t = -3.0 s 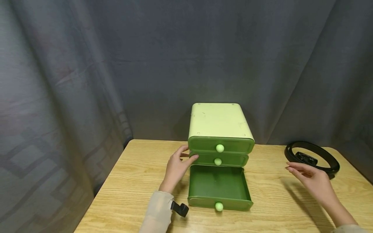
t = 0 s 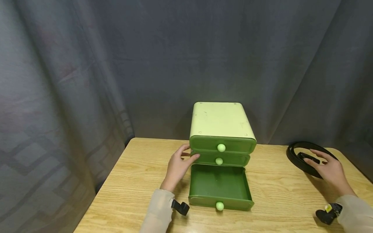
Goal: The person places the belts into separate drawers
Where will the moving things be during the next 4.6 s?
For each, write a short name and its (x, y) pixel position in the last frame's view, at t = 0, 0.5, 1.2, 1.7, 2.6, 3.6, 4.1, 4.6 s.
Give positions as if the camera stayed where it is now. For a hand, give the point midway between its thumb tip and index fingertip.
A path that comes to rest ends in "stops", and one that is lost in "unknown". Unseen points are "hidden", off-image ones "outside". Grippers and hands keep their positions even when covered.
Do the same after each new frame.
right hand: (316, 155) (312, 156) (308, 159) (308, 160) (309, 162) (313, 161) (317, 159) (319, 158)

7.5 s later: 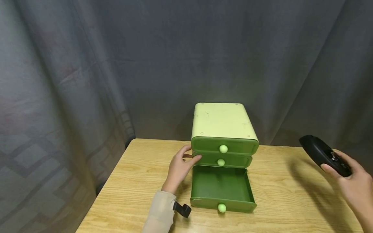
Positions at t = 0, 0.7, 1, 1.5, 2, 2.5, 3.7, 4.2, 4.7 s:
coiled black belt: (325, 156) (328, 159) (327, 161) (327, 165) (326, 169) (321, 172) (306, 176) (301, 178) (298, 181)
right hand: (334, 157) (340, 161) (336, 162) (337, 165) (337, 170) (331, 170) (315, 178) (309, 181) (306, 185)

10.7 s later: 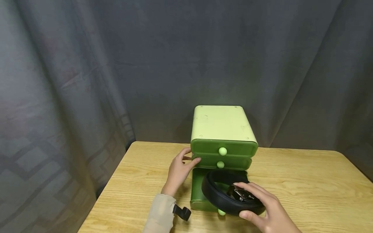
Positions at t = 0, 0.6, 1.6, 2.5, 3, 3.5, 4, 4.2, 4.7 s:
coiled black belt: (234, 192) (227, 191) (223, 186) (220, 184) stops
right hand: (240, 201) (233, 198) (227, 191) (223, 188) (222, 187) (223, 187) (223, 188) (223, 188) (224, 191)

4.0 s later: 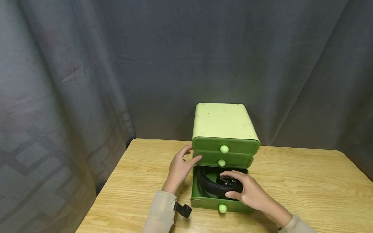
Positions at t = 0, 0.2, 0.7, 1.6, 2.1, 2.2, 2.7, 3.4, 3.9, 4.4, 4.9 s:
right hand: (224, 186) (224, 187) (225, 190) (225, 192) (226, 195) (226, 195) (226, 195) (224, 195) (223, 189) (224, 186) (224, 186)

